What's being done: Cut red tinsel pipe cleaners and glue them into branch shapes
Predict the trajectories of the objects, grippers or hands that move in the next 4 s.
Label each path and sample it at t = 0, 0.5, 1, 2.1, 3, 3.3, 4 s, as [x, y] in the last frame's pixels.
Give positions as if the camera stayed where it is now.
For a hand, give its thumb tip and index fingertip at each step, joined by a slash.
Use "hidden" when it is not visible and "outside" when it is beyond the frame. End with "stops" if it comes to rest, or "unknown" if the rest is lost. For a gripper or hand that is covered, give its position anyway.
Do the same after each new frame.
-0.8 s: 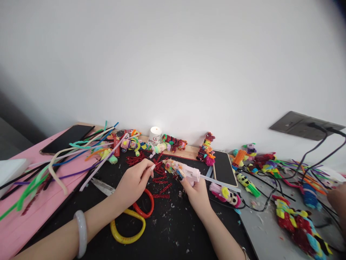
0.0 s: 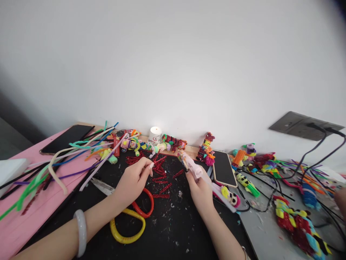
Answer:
red tinsel pipe cleaner branch: [159, 160] [160, 160] [168, 169] [171, 178] [170, 182] [169, 183] [168, 185]
left hand: [151, 165]/[151, 172] [152, 165]/[151, 173] [159, 173]/[158, 183] [163, 180]/[162, 191] [163, 181]/[162, 188] [163, 182]/[161, 191] [163, 186]/[163, 194]
right hand: [189, 171]/[187, 166] [194, 177]/[192, 164] [180, 178]/[175, 173] [175, 179]/[175, 182] [175, 183]/[175, 185] [174, 185]/[174, 187] [174, 188]/[172, 190]

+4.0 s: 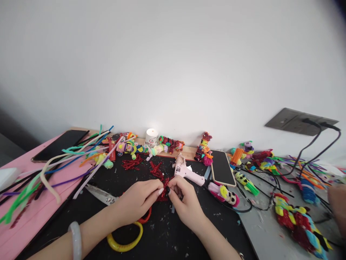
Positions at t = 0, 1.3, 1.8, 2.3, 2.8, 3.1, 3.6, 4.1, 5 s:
right hand: [171, 191]/[169, 193] [170, 189]/[169, 196] [170, 190]/[169, 197] [170, 190]/[170, 197] [170, 188]/[170, 195] [169, 187]/[170, 198] stops

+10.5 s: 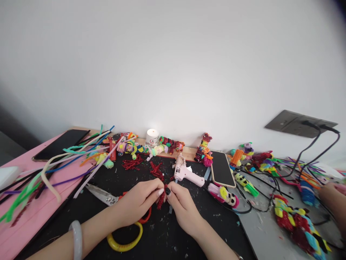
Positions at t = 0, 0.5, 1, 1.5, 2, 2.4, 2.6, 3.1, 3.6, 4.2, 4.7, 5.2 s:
red tinsel pipe cleaner branch: [163, 195] [163, 196] [163, 197] [163, 197] [164, 195] [163, 196] [163, 196] [164, 195] [164, 190] [168, 188] [166, 189] [164, 189]
left hand: [162, 189]/[160, 199] [162, 190]/[160, 200] [162, 190]/[160, 200] [162, 190]/[160, 199] [162, 188]/[161, 197] [162, 189]/[161, 197] [162, 189]/[161, 198] [162, 189]/[160, 197] [162, 197]/[164, 193] [159, 190]/[168, 185] [161, 191]/[163, 192] [159, 187]/[158, 192]
right hand: [167, 189]/[170, 202] [167, 190]/[171, 203] [168, 191]/[171, 203] [167, 191]/[171, 203] [169, 190]/[171, 202] [168, 190]/[169, 203] [168, 191]/[168, 204] [168, 190]/[170, 202] [169, 189]/[169, 199] [168, 190]/[168, 190] stops

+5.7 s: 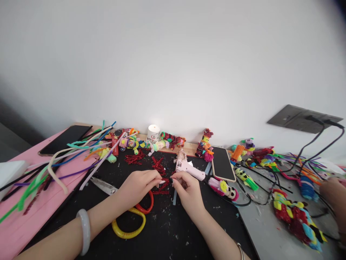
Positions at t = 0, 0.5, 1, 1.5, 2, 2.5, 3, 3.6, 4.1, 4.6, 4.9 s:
red tinsel pipe cleaner branch: [166, 181] [167, 181] [167, 180] [168, 178] [169, 179] [169, 177] [169, 173] [168, 176] [160, 170] [159, 164] [160, 162]
left hand: [161, 179]/[159, 184] [161, 179]/[160, 183] [160, 178]/[156, 186] [161, 177]/[157, 184] [160, 177]/[156, 185] [161, 176]/[155, 185] [159, 174]/[157, 180] [161, 179]/[159, 182] [156, 169]/[156, 170] [154, 170]/[160, 167] [153, 169]/[159, 166]
right hand: [173, 180]/[171, 182] [174, 178]/[172, 181] [174, 178]/[172, 183] [175, 176]/[173, 180] [175, 176]/[175, 183] [175, 176]/[173, 181] [179, 173]/[179, 183] [179, 174]/[179, 181] [185, 172]/[186, 183] [181, 177]/[179, 162] [181, 174]/[177, 167]

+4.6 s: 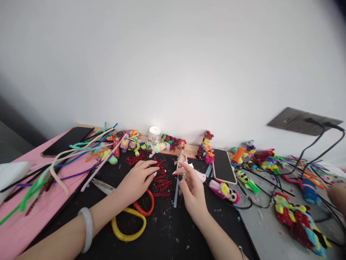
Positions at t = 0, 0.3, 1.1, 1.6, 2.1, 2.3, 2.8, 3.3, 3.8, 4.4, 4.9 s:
short red tinsel pipe cleaner: [163, 187] [163, 187] [163, 187] [163, 187] [166, 185] [167, 182] [170, 181] [168, 183] [164, 171] [168, 173] [168, 169]
left hand: [155, 172]/[161, 168] [154, 171]/[160, 168] [154, 168]/[158, 165] [162, 179]/[164, 181] [162, 181]/[163, 182] [163, 179]/[162, 179] [164, 182]/[166, 184] [163, 183]/[163, 192] [159, 174]/[158, 182] stops
right hand: [182, 178]/[179, 164] [181, 176]/[178, 169] [182, 177]/[178, 171] [175, 180]/[172, 174] [171, 185]/[169, 188] [172, 184]/[171, 189] [174, 180]/[174, 181] [171, 183]/[169, 183] [171, 185]/[167, 186] [176, 180]/[171, 180] [174, 183]/[169, 183]

